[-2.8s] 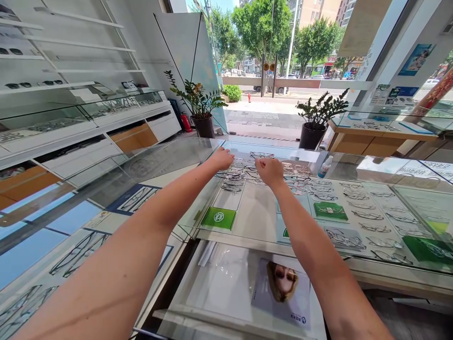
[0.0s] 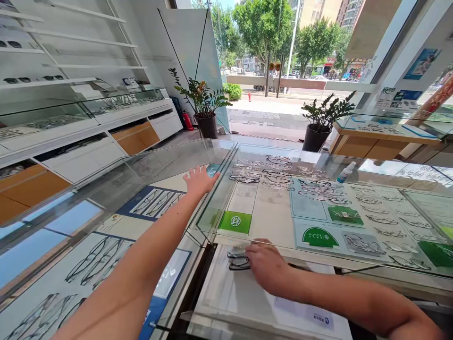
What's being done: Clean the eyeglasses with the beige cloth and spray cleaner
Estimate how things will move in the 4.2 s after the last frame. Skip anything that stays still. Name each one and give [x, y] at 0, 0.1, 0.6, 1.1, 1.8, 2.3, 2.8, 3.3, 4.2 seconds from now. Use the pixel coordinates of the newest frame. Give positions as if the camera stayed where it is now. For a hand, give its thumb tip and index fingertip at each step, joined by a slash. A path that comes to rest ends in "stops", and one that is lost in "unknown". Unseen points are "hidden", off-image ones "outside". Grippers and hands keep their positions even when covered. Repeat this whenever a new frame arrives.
bunch of black and teal eyeglasses: [239, 259] [237, 295] [245, 155] [247, 157] [247, 155] [247, 155] [247, 153] [247, 154] [247, 158]
right hand: [252, 261]/[246, 263] [253, 286]/[244, 292] [253, 155]/[254, 160] [249, 159]/[251, 155] [249, 157]/[250, 153] [247, 158]/[251, 157] [249, 150]/[252, 153] [254, 158]/[252, 155] [250, 159]/[252, 160]

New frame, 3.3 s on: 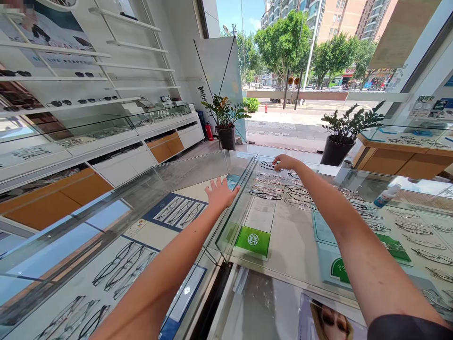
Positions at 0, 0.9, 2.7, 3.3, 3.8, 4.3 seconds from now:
bunch of dark wire eyeglasses: hidden hidden hidden hidden [271, 203] outside

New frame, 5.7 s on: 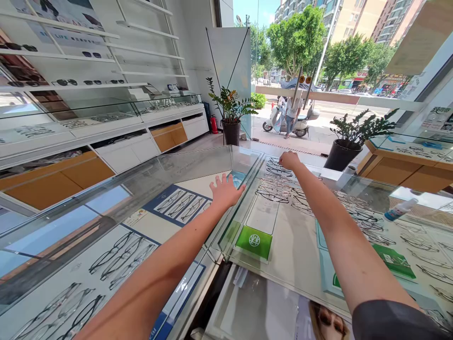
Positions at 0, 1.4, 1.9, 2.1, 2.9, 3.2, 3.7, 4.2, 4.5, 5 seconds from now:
white drawer with portrait leaflet: [283, 310] [290, 334] [299, 326] [301, 325] hidden hidden hidden hidden hidden hidden
right hand: [279, 164]/[280, 160] outside outside/[409, 314] outside/[426, 292] [392, 304]/[413, 284] [392, 305]/[413, 284] [391, 304]/[410, 282] [389, 303]/[405, 274] [386, 302]/[404, 272] [384, 302]/[402, 274]

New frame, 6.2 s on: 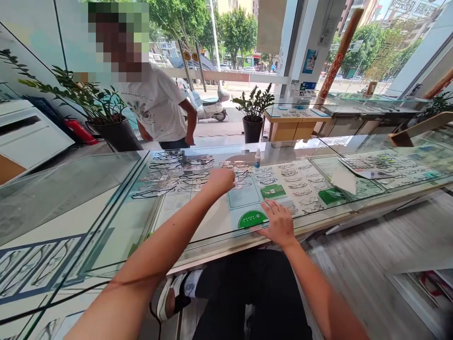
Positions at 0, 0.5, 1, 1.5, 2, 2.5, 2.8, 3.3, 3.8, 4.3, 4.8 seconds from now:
beige cleaning cloth: [344, 179] [344, 179] [344, 179] [344, 179] [344, 179] [344, 179] [344, 179] [344, 179] [344, 179] [344, 179] [333, 186]
clear pinkish eyeglasses: [237, 174] [230, 179] [212, 164] [219, 163] [230, 156] [224, 159] [224, 157] [231, 155] [379, 218] [443, 281] [403, 255]
left hand: [235, 185]/[234, 184] [229, 174]/[223, 178] [211, 165]/[210, 169] [217, 170]/[216, 168] [216, 169]/[217, 168] [212, 165]/[211, 163] [213, 167]/[212, 164] [225, 174]/[209, 163] [316, 186]/[317, 179] [341, 202]/[340, 189] [326, 186]/[317, 183]
right hand: [254, 225]/[261, 204] [249, 221]/[253, 205] [210, 166]/[218, 172] [216, 164]/[220, 170] [231, 155]/[240, 146] [233, 167]/[232, 153] [220, 168]/[215, 164] [218, 165]/[218, 165] [373, 222]/[369, 221] [431, 290]/[428, 284] [395, 258]/[392, 256]

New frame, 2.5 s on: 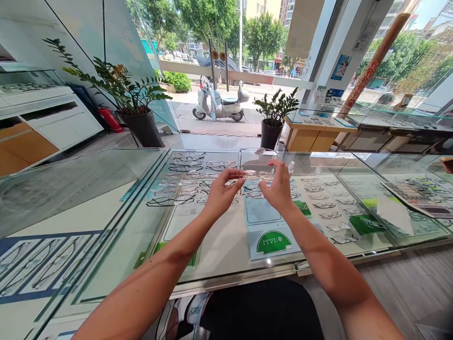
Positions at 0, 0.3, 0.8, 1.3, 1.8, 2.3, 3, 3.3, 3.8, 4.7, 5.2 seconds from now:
beige cleaning cloth: [394, 214] [394, 214] [394, 214] [394, 214] [394, 214] [383, 219] [377, 217] [367, 212] [260, 234] [243, 257] [253, 192]
clear pinkish eyeglasses: [256, 171] [257, 169] [272, 171] outside outside outside outside outside [346, 215] hidden hidden
left hand: [246, 179]/[242, 175] [247, 182]/[244, 177] [266, 196]/[247, 180] [372, 222]/[372, 212] [395, 243]/[391, 224] [376, 218]/[361, 211] [377, 218]/[368, 210] [368, 213]/[358, 206] [251, 233]/[244, 224] [255, 237]/[251, 241] [259, 167]/[249, 167]
right hand: [266, 181]/[267, 166] [253, 183]/[246, 176] [260, 184]/[258, 184] outside outside outside outside outside [346, 218]/[343, 223] [283, 224]/[282, 223] [254, 162]/[257, 166]

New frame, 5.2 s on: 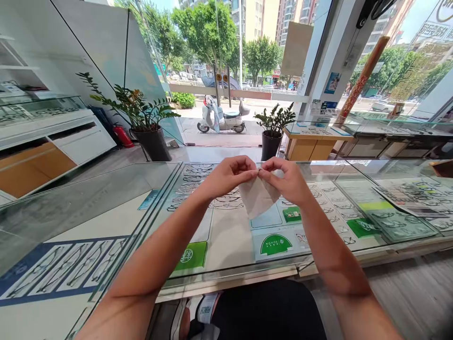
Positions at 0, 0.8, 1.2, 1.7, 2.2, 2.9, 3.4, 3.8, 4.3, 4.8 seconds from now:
beige cleaning cloth: [258, 195] [227, 172] [232, 169] [245, 174] [243, 177] [239, 181] [236, 181] [232, 184] [222, 174] [227, 172]
left hand: [261, 175]/[254, 176] [247, 152]/[241, 154] [245, 152]/[241, 148] [248, 164]/[249, 163] [250, 170]/[250, 170] [245, 180]/[247, 181] [250, 181]/[246, 182] [249, 180]/[245, 181] [240, 168]/[235, 169] [237, 159]/[231, 160]
right hand: [257, 172]/[260, 174] [247, 155]/[250, 156] [247, 158]/[250, 158] [255, 168]/[257, 171] [258, 173]/[261, 174] [255, 179]/[259, 180] [258, 179]/[262, 180] [257, 180]/[262, 180] [253, 179]/[260, 181] [256, 170]/[265, 177]

